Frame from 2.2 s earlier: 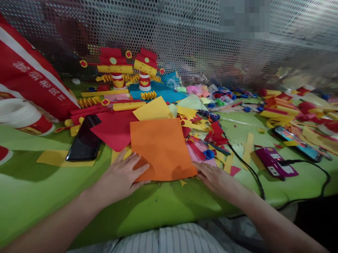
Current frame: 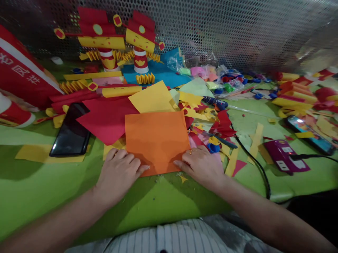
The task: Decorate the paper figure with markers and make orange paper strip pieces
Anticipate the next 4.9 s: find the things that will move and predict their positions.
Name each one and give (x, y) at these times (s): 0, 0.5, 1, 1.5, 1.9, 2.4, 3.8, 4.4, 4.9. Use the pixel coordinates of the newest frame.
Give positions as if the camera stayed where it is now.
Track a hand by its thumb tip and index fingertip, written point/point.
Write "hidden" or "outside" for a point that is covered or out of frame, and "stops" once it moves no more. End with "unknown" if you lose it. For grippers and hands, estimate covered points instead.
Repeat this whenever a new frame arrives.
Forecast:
orange paper sheet: (157, 143) (157, 142) (158, 142) (159, 144) (158, 142) (157, 137) (156, 137) (157, 137) (158, 134)
left hand: (148, 165)/(133, 173) (146, 166)/(133, 174) (150, 175)/(161, 168) (151, 181)/(158, 168) (150, 180)/(156, 170) (156, 167)/(153, 168) (150, 157)/(146, 162) (152, 165)/(147, 169) (155, 163)/(152, 154)
right hand: (174, 160)/(185, 166) (174, 163)/(185, 167) (174, 164)/(184, 166) (176, 190)/(171, 178) (186, 171)/(182, 168) (183, 159)/(181, 161) (178, 154)/(177, 154) (183, 159)/(182, 160) (178, 159)/(176, 149)

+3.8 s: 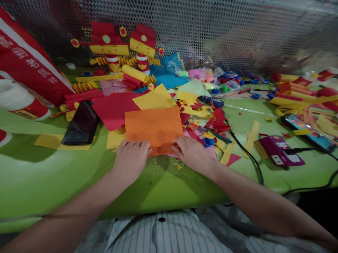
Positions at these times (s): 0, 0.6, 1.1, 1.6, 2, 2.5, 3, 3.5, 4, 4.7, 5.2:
orange paper sheet: (154, 131) (154, 130) (156, 128) (159, 128) stops
left hand: (148, 148)/(145, 152) (149, 154)/(145, 158) (152, 153)/(150, 145) (148, 155)/(151, 154) (153, 147)/(146, 155) (152, 148)/(143, 154) (152, 149)/(142, 154) (152, 152)/(155, 151) (150, 159)/(155, 154) (137, 160)/(149, 152) (151, 151)/(148, 152)
right hand: (174, 147)/(174, 147) (178, 150)/(177, 152) (174, 151)/(173, 142) (173, 154)/(172, 154) (173, 147)/(175, 153) (173, 147)/(177, 151) (172, 147)/(178, 152) (173, 147)/(176, 147) (166, 165)/(162, 154) (179, 157)/(175, 155) (179, 149)/(178, 150)

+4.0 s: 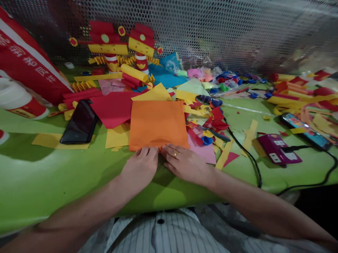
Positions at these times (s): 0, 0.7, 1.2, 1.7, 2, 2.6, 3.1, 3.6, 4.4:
left hand: (150, 157)/(154, 153) (136, 158)/(148, 150) (150, 150)/(147, 151) (149, 139)/(143, 144) (149, 142)/(143, 143) (150, 146)/(155, 144) (153, 152)/(157, 144) (140, 153)/(148, 144) (149, 147)/(146, 146)
right hand: (165, 163)/(161, 153) (179, 155)/(174, 154) (178, 148)/(177, 149) (176, 140)/(175, 143) (175, 140)/(175, 142) (175, 141)/(173, 141) (163, 158)/(161, 145) (177, 152)/(172, 146) (185, 142)/(176, 141)

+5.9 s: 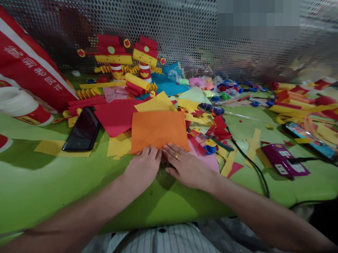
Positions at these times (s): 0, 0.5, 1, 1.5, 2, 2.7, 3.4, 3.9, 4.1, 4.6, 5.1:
left hand: (151, 158)/(158, 152) (140, 161)/(149, 151) (150, 156)/(146, 151) (149, 148)/(143, 152) (149, 145)/(147, 145) (155, 159)/(156, 152) (139, 156)/(136, 160) (147, 153)/(148, 155) (148, 149)/(148, 152) (150, 146)/(152, 147) (152, 155)/(157, 152)
right hand: (165, 168)/(161, 153) (174, 164)/(172, 151) (186, 152)/(177, 152) (184, 149)/(174, 147) (184, 150)/(174, 147) (163, 171)/(161, 152) (190, 156)/(176, 152) (187, 150)/(175, 144) (187, 147)/(175, 147) (182, 148)/(174, 147) (161, 174)/(160, 149)

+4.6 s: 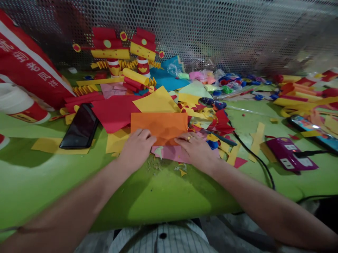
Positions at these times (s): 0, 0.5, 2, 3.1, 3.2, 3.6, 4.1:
orange paper sheet: (159, 129) (159, 129) (159, 132) (159, 136) stops
left hand: (149, 143)/(151, 143) (151, 151)/(157, 148) (146, 152)/(149, 153) (145, 153)/(148, 157) (148, 154)/(149, 157) (146, 148)/(150, 147) (147, 152)/(153, 150)
right hand: (182, 144)/(174, 143) (160, 171)/(159, 146) (164, 164)/(160, 145) (178, 149)/(172, 150) (179, 148)/(172, 148) (180, 142)/(174, 143) (179, 143)/(174, 144)

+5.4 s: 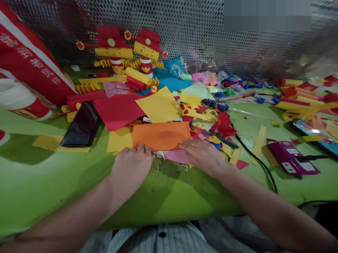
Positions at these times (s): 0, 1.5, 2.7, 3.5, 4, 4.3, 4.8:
left hand: (149, 155)/(144, 156) (158, 156)/(158, 147) (143, 151)/(140, 155) (144, 148)/(143, 151) (139, 148)/(143, 150) (139, 145)/(144, 146) (144, 148)/(148, 149)
right hand: (187, 149)/(176, 148) (163, 174)/(160, 146) (188, 150)/(174, 145) (187, 147)/(174, 145) (188, 145)/(176, 143) (187, 144)/(176, 141) (186, 146)/(176, 144)

